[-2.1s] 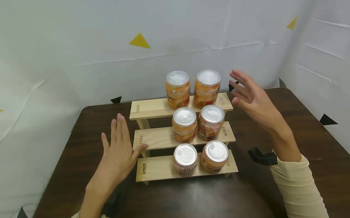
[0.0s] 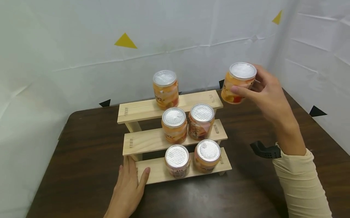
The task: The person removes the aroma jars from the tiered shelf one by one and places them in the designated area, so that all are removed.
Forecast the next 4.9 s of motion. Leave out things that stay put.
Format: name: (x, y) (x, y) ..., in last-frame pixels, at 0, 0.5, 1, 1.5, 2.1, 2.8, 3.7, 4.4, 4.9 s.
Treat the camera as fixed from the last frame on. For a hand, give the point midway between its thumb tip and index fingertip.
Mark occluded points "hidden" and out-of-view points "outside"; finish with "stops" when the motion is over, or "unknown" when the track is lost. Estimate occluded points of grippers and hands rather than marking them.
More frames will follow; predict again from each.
orange aroma jar with silver lid: (238, 83) (250, 83) (251, 88) (246, 95) (241, 103) (241, 106) (235, 112) stops
right hand: (233, 79) (243, 80) (246, 86) (241, 93) (237, 100) (238, 104) (236, 99) (205, 84) (184, 79)

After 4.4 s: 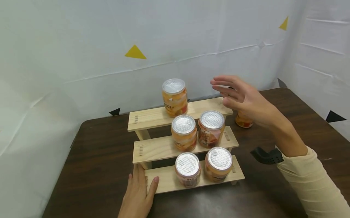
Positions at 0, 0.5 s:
right hand: (214, 90) (193, 85)

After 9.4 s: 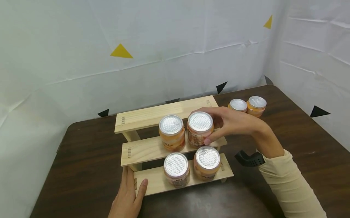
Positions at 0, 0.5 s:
reddish-brown aroma jar with silver lid: (200, 130) (209, 127)
right hand: (198, 130) (207, 129)

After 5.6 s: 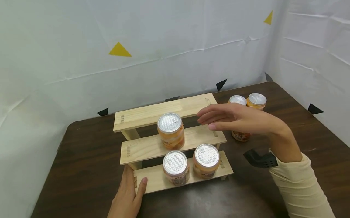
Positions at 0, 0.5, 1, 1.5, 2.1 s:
orange aroma jar with silver lid: (171, 131) (171, 131) (171, 131) (175, 130) (193, 124)
right hand: (203, 122) (179, 125) (171, 128) (174, 130) (192, 123)

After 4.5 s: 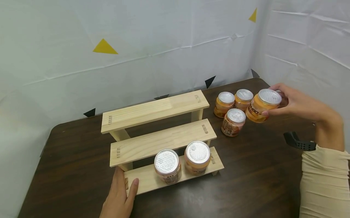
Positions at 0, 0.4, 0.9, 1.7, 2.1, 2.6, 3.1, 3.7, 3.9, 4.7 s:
orange aroma jar with silver lid: (263, 106) (260, 113) (254, 119) stops
orange aroma jar with silver lid: (197, 158) (197, 158) (197, 158) (197, 158) (197, 158) (197, 158) (197, 158) (194, 163) (195, 162) (210, 156)
right hand: (262, 104) (258, 111) (252, 116) (246, 112) (230, 134) (215, 143) (200, 148) (193, 162) (193, 162) (207, 154)

